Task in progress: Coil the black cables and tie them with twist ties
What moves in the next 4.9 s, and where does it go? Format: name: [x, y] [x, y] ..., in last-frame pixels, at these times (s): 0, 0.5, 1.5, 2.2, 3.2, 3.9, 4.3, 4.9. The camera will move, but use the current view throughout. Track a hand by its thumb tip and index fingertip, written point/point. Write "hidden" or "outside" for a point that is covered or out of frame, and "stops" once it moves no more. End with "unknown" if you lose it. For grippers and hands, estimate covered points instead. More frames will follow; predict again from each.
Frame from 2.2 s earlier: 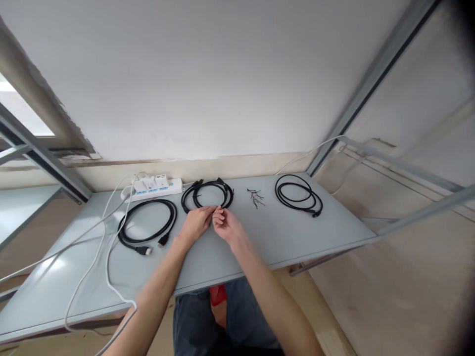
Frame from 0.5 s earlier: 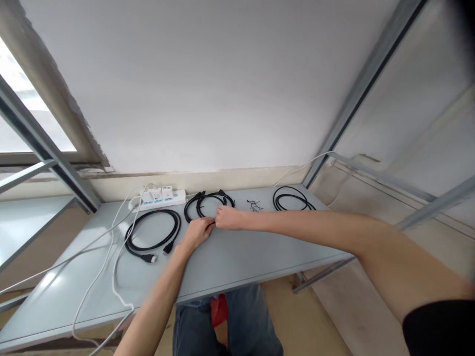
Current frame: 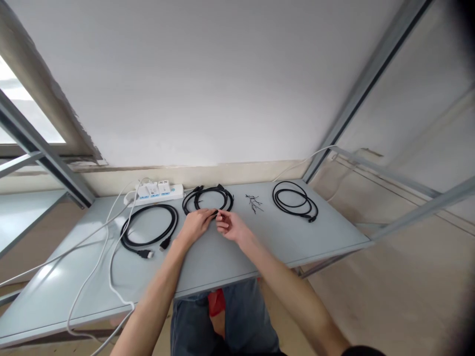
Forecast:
coiled black cable: [204, 204] [202, 204] [202, 205] [201, 204] [202, 204] [204, 194] [207, 190] [218, 201]
left hand: [212, 217]/[217, 213] [210, 217]/[214, 214] [212, 218]/[215, 218] [212, 216]/[215, 214] [213, 215]/[215, 216] [196, 204]/[195, 210] [190, 191]/[193, 208] [201, 193]/[198, 188]
right hand: [216, 211]/[219, 216] [211, 212]/[216, 222] [213, 217]/[221, 223] [215, 210]/[220, 217] [216, 211]/[219, 218] [243, 209]/[240, 201] [228, 202]/[224, 204] [235, 191]/[235, 200]

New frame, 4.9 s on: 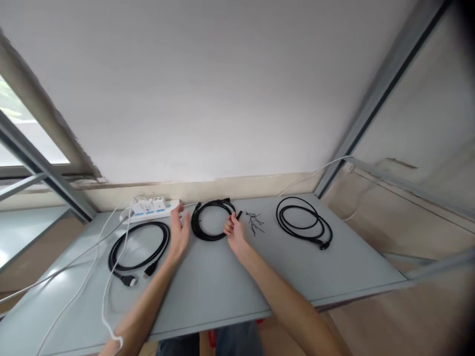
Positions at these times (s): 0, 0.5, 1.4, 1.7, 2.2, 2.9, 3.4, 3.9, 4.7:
coiled black cable: [212, 221] [206, 220] [204, 226] [205, 226] [205, 228] [201, 230] stops
coiled black cable: [214, 220] [209, 221] [206, 218] [206, 218] [206, 220] [203, 222] stops
black twist tie: hidden hidden hidden [257, 224] [257, 223] [235, 224] [217, 224] [212, 232] [209, 229]
left hand: [191, 213]/[190, 206] [213, 232]/[211, 236] [214, 242]/[207, 239] [213, 242]/[206, 239] [216, 246]/[206, 244] [216, 246]/[210, 242] [213, 242]/[208, 239] [213, 243]/[212, 235] [212, 242]/[209, 227]
right hand: [231, 210]/[231, 220] [223, 210]/[219, 218] [258, 225]/[259, 224] [258, 226]/[259, 226] [262, 228]/[260, 228] [218, 225]/[209, 224] [218, 223]/[210, 223] [210, 230]/[209, 233] [210, 228]/[210, 229]

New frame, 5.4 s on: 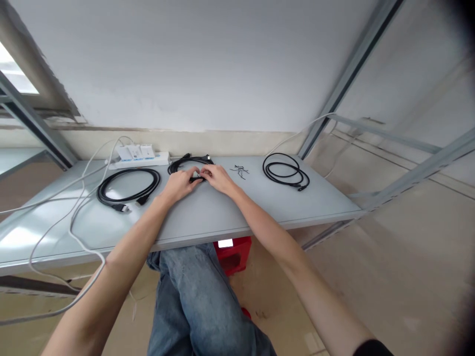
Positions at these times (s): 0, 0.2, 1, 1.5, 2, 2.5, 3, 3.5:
black twist tie: [200, 174] [200, 174] [200, 175] [201, 175] [202, 176] [204, 172] [205, 172] [208, 168]
right hand: [200, 174]/[199, 175] [202, 172]/[200, 176] [201, 175]/[199, 178] [201, 174]/[197, 173] [199, 176]/[199, 176] [199, 167]/[200, 159] [202, 167]/[195, 163] [204, 160]/[212, 171]

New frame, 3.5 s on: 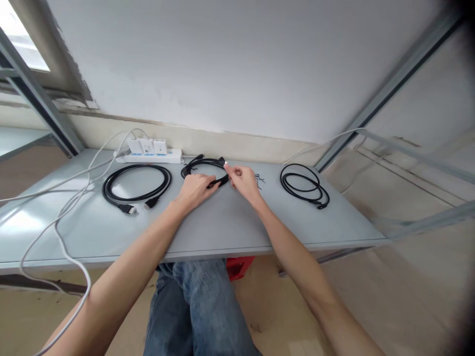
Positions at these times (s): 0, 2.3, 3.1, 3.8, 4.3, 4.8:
black twist tie: [226, 175] [221, 186] [218, 187] [210, 188] stops
left hand: [218, 184]/[211, 187] [220, 190]/[219, 193] [215, 189]/[216, 192] [209, 191]/[213, 194] [211, 190]/[214, 193] [217, 188]/[218, 191]
right hand: [223, 166]/[229, 178] [222, 191]/[226, 189] [218, 183]/[214, 196] [220, 192]/[218, 192] [221, 194]/[222, 199] unknown

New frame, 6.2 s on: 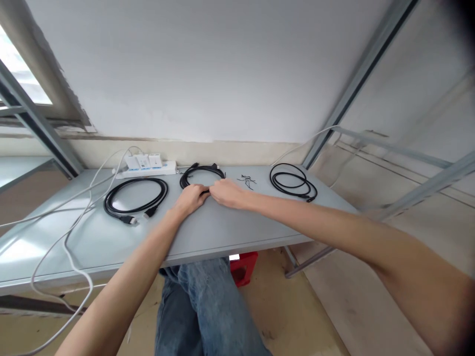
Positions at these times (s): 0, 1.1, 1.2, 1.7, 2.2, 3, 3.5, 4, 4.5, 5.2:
left hand: [208, 193]/[210, 195] [207, 182]/[204, 186] [209, 183]/[207, 186] [208, 191]/[209, 186] stops

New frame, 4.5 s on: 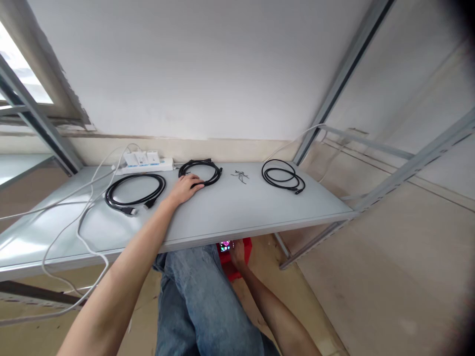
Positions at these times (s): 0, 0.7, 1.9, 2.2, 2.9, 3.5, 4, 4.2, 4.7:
right hand: [232, 240]/[228, 239] [228, 243]/[226, 238] [237, 244]/[232, 242] [235, 245]/[231, 244] [235, 177]/[234, 191] [219, 173]/[207, 167] [211, 180]/[205, 178] [209, 179]/[205, 178] [207, 174]/[208, 177]

